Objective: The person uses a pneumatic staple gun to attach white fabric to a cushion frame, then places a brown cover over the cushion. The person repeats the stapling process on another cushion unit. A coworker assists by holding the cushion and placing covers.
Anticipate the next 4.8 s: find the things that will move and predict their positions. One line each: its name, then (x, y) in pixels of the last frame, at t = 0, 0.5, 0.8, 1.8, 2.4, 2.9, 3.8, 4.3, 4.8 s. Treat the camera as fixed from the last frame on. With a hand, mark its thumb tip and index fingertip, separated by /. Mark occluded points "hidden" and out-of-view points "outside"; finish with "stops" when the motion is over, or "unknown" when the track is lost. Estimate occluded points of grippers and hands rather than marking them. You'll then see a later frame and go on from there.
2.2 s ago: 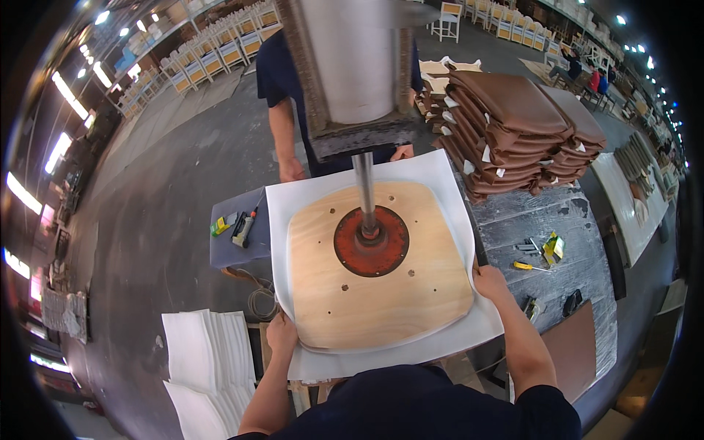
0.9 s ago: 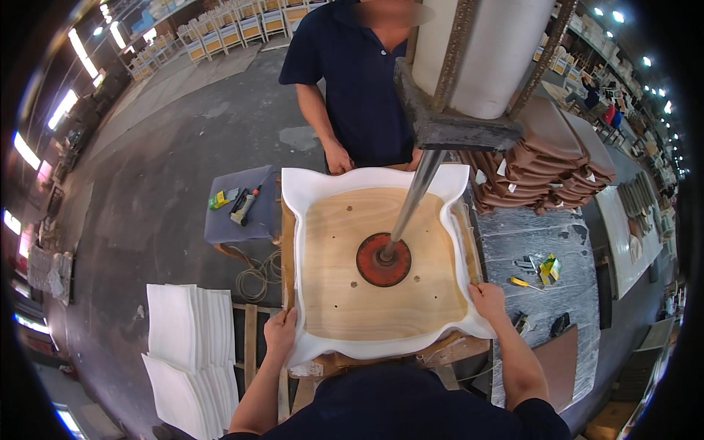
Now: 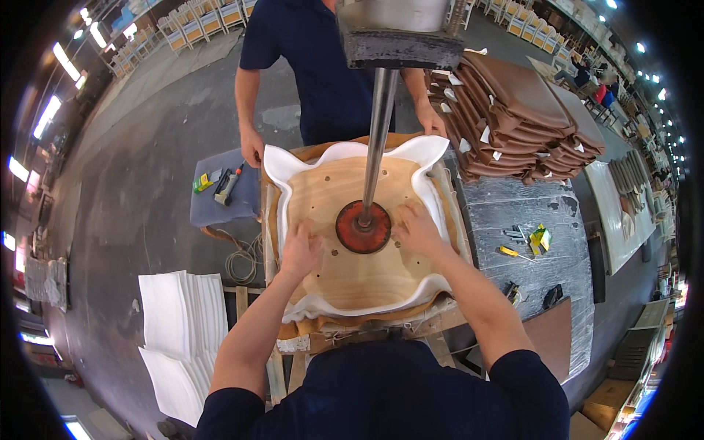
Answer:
plywood seat cushion with white padding and brown cover: (361, 233) (361, 235) (361, 234) (364, 231) (388, 227) (386, 233) (364, 236) stops
grey pneumatic staple gun: (512, 293) (512, 293) (512, 293) (512, 293) (512, 293) (514, 295) (462, 345) (442, 303) (426, 285)
left hand: (315, 239)/(308, 224) (335, 281)/(328, 252) (340, 280)/(331, 252) (337, 279)/(335, 266) (414, 313)/(417, 300) (414, 346)/(417, 327) (414, 299)/(407, 295) (418, 289)/(410, 284) (420, 288)/(412, 283)
right hand: (395, 228)/(398, 208) (399, 269)/(402, 240) (401, 267)/(403, 240) (431, 305)/(432, 296) (504, 316)/(508, 314) (506, 302)/(511, 300) (441, 354)/(444, 345) (435, 313)/(438, 312) (426, 299)/(433, 297)

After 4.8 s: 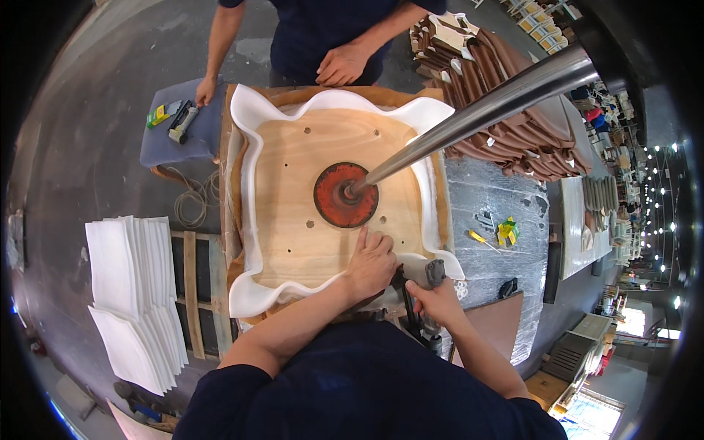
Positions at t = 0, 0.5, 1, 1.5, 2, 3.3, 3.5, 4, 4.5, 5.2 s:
grey pneumatic staple gun: (422, 283) (420, 282) (412, 280) (413, 280) (415, 282) (373, 312) (338, 308) (327, 292) (352, 311) (429, 300)
left hand: (398, 268)/(389, 261) (390, 273)/(385, 265) (390, 270)/(385, 266) (391, 272)/(386, 263) (318, 309)/(314, 299) (321, 282)/(312, 280) (324, 280)/(315, 279) (325, 280)/(318, 278) (324, 275)/(320, 271) (390, 275)/(378, 266)
right hand: (406, 284)/(411, 282) (404, 282)/(411, 285) (402, 283)/(409, 284) (398, 277)/(406, 280) (395, 277)/(403, 273) (365, 313)/(373, 306) (336, 312)/(342, 312) (329, 303)/(337, 308) (340, 307)/(348, 307) (404, 292)/(406, 289)

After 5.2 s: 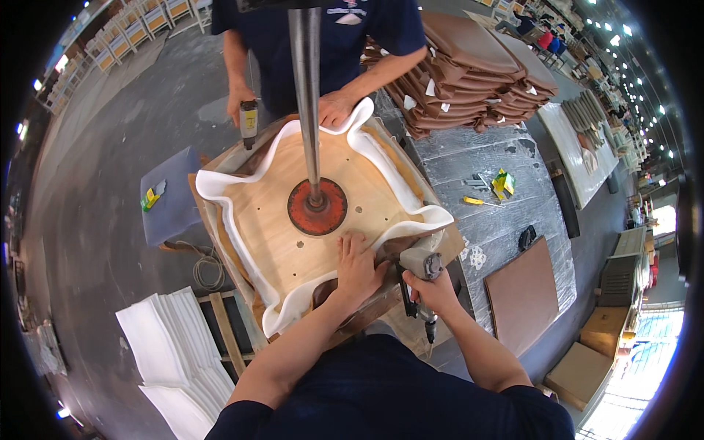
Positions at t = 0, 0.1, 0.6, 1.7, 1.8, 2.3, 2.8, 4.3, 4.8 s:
grey pneumatic staple gun: (419, 271) (418, 270) (416, 257) (407, 257) (406, 255) (407, 263) (400, 261) (396, 276) (394, 276)
left hand: (387, 264)/(373, 260) (387, 262)/(375, 260) (385, 255)/(382, 252) (383, 263)/(377, 261) (383, 264)/(376, 262) (377, 268)/(372, 266) (374, 280)/(362, 273) (367, 272)/(364, 271) (367, 275)/(362, 273)
right hand: (403, 274)/(405, 271) (403, 274)/(405, 272) (403, 266)/(410, 263) (392, 267)/(399, 260) (389, 265)/(397, 259) (391, 274)/(398, 270) (385, 270)/(393, 264) (380, 284)/(387, 277) (378, 283)/(387, 275)

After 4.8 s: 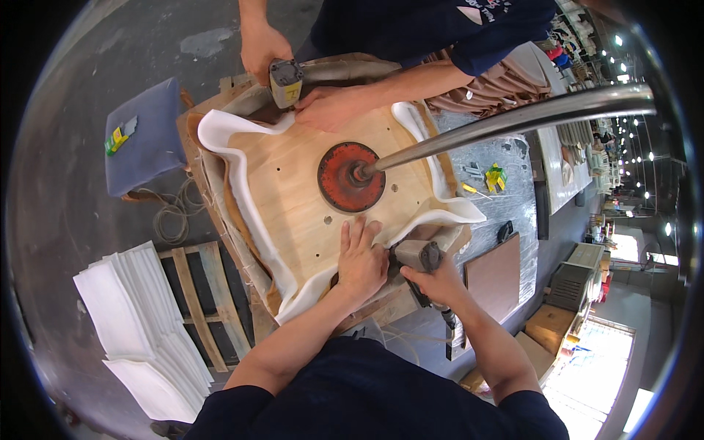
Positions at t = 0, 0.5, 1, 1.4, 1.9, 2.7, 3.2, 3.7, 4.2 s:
grey pneumatic staple gun: (418, 262) (418, 269) (411, 264) (405, 271) (406, 277) (401, 280) (396, 275) (393, 280) (390, 276)
left hand: (387, 256)/(380, 253) (380, 258)/(373, 254) (376, 265)/(367, 257) (375, 260)/(369, 255) (370, 260)/(364, 255) (365, 257)/(363, 255) (362, 265)/(363, 242) (362, 272)/(352, 225) (359, 266)/(351, 226)
right hand: (403, 268)/(408, 259) (402, 277)/(405, 266) (396, 273)/(400, 265) (389, 277)/(394, 265) (390, 285)/(394, 275) (384, 286)/(389, 279) (378, 280)/(383, 272) (376, 288)/(379, 278) (373, 283)/(379, 274)

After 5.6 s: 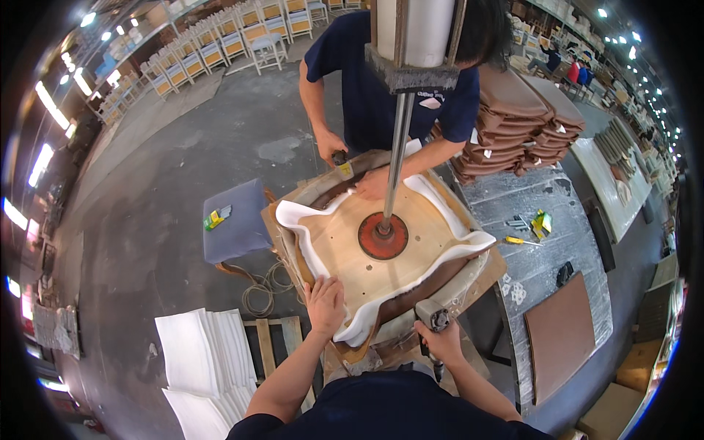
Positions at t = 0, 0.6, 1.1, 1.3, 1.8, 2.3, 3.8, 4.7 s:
grey pneumatic staple gun: (432, 321) (429, 311) (433, 308) (435, 305) (440, 305) (467, 304) (454, 322) (450, 299)
left hand: (341, 289)/(340, 281) (343, 290)/(343, 283) (350, 292)/(349, 281) (352, 294)/(350, 280) (325, 305)/(330, 290) (353, 322)/(350, 305) (427, 301)/(419, 299) (428, 300)/(425, 293)
right hand: (414, 324)/(424, 310) (413, 318)/(424, 300) (417, 314)/(430, 305) (418, 312)/(432, 302) (425, 310)/(440, 297) (450, 310)/(458, 303) (439, 326)/(445, 323) (436, 301)/(443, 308)

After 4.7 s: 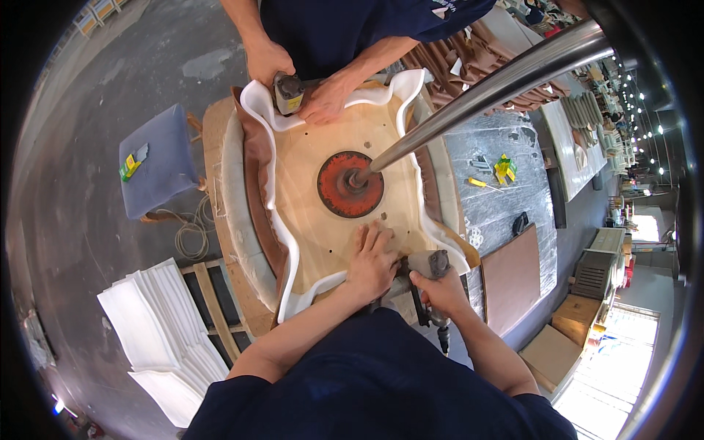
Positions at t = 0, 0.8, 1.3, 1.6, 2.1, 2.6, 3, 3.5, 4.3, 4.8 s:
grey pneumatic staple gun: (427, 271) (427, 272) (426, 265) (427, 257) (407, 290) (391, 287) (383, 280) (434, 281) (425, 261) (418, 266)
left hand: (398, 266)/(394, 257) (398, 263)/(396, 255) (345, 296)/(334, 284) (356, 292)/(345, 279) (360, 278)/(354, 277) (361, 274)/(355, 275) (358, 274)/(354, 267) (396, 266)/(391, 247) (395, 263)/(387, 255) (390, 265)/(385, 258)
right hand: (411, 272)/(417, 279) (409, 275)/(412, 273) (407, 269)/(414, 267) (410, 264)/(421, 256) (391, 296)/(395, 292) (373, 294)/(377, 282) (366, 287)/(373, 280) (417, 285)/(423, 285) (409, 269)/(418, 265) (403, 269)/(414, 268)

